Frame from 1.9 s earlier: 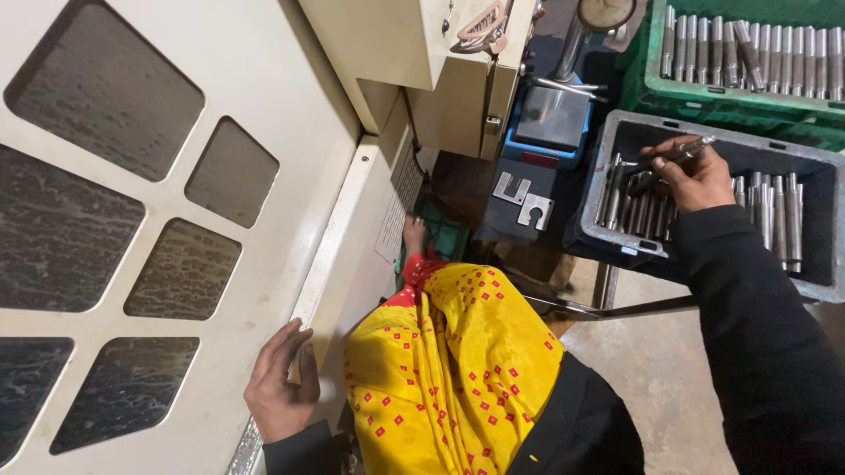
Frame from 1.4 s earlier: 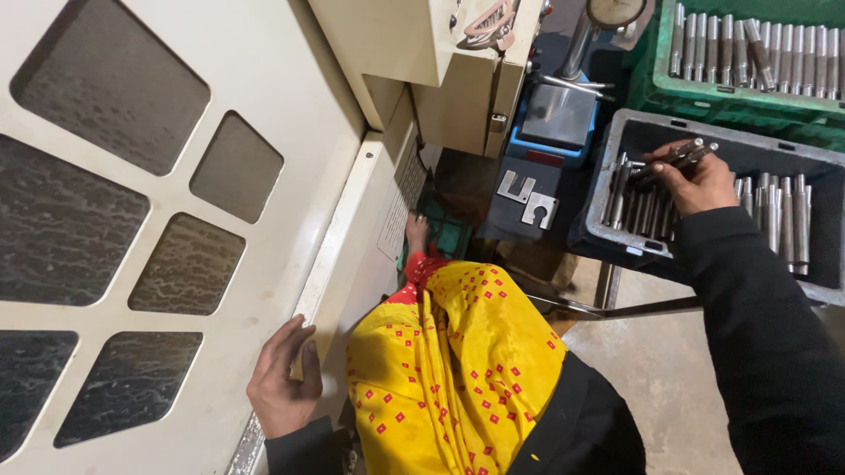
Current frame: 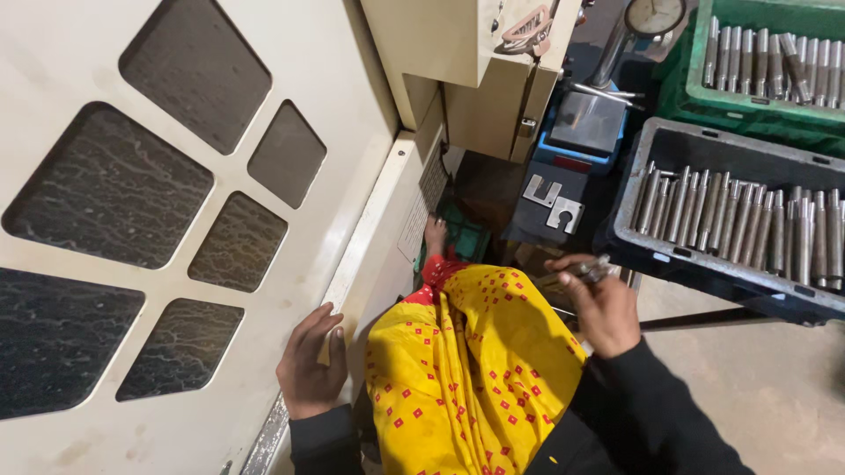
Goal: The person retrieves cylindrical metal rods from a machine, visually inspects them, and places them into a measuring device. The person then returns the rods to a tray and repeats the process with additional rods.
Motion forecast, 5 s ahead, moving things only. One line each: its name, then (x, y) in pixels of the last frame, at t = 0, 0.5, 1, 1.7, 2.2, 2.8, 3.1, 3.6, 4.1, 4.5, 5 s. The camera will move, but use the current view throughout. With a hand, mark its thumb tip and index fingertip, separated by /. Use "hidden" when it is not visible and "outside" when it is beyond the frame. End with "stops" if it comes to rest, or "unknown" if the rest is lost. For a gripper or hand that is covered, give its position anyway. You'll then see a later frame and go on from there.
cylindrical steel rod: (584, 269) (566, 327) (537, 357) (530, 411) (526, 413) (510, 404) (510, 403) (508, 402) (507, 401) (488, 425) (460, 404)
cylindrical steel rod: (594, 273) (580, 342) (553, 368) (546, 410) (542, 411) (526, 403) (525, 403) (524, 403) (522, 403) (502, 420) (472, 397)
left hand: (336, 329)/(336, 317) (335, 329)/(335, 318) (386, 344)/(379, 320) (533, 419)/(536, 399) (532, 425)/(532, 404) (523, 415)/(522, 398) (513, 409)/(516, 405) (514, 411)/(514, 402) (494, 426)/(514, 395) (442, 377)/(468, 353) (460, 390)/(473, 375)
right hand: (570, 277)/(562, 265) (536, 324)/(534, 298) (541, 366)/(507, 337) (527, 417)/(511, 396) (528, 421)/(514, 404) (523, 413)/(500, 381) (520, 410)/(494, 381) (522, 411)/(494, 384) (527, 409)/(497, 384) (504, 423)/(470, 410) (489, 403)/(480, 372)

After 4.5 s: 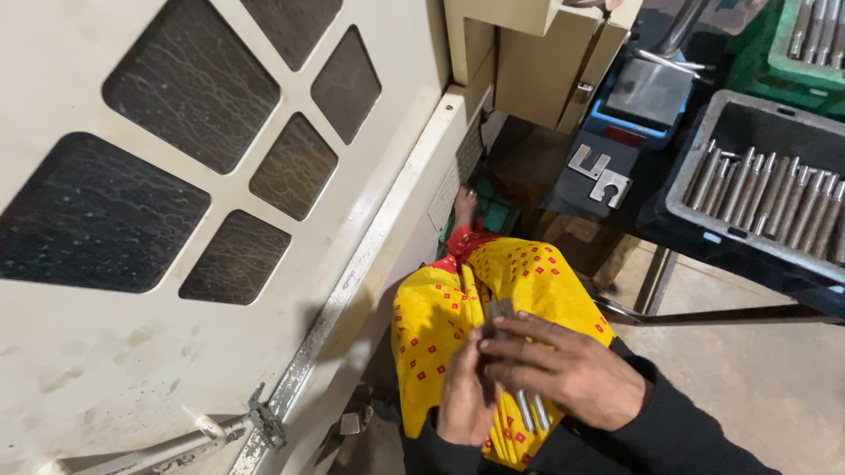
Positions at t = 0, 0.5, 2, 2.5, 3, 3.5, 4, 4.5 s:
cylindrical steel rod: (512, 383) (484, 362) (326, 320) (335, 317) (333, 383) outside outside outside
cylindrical steel rod: (527, 380) (497, 357) hidden hidden hidden (150, 401) (152, 393) (173, 394)
cream sliding door with windows and chrome handle: (218, 172) (218, 172) (218, 172) (218, 172) (218, 172) outside (31, 177) (48, 157)
left hand: (470, 334)/(498, 315) (486, 349)/(500, 337) (334, 318)/(332, 302) (341, 317)/(335, 307) (326, 382)/(321, 367) outside outside outside
right hand: (530, 382)/(498, 364) (513, 365)/(507, 335) (597, 169)/(604, 158) unknown

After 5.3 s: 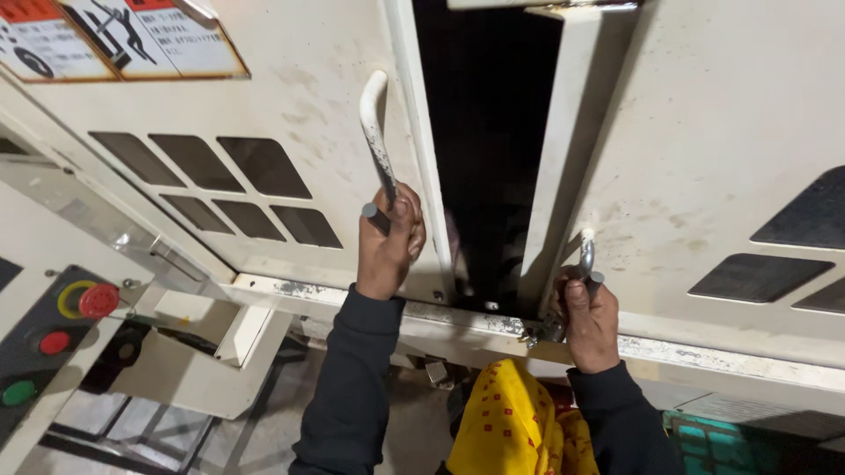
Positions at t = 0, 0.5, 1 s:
cylindrical steel rod: (383, 222) (355, 234) (335, 227)
cylindrical steel rod: (589, 290) (606, 303) (605, 300)
cream sliding door with windows and chrome handle: (733, 178) (712, 188) (710, 190)
cream sliding door with windows and white handle: (244, 125) (236, 138) (197, 129)
left hand: (401, 195)/(412, 216) (350, 198)/(376, 207) (324, 192)/(350, 195)
right hand: (577, 283)/(557, 290) (600, 290)/(574, 296) (599, 291)/(573, 293)

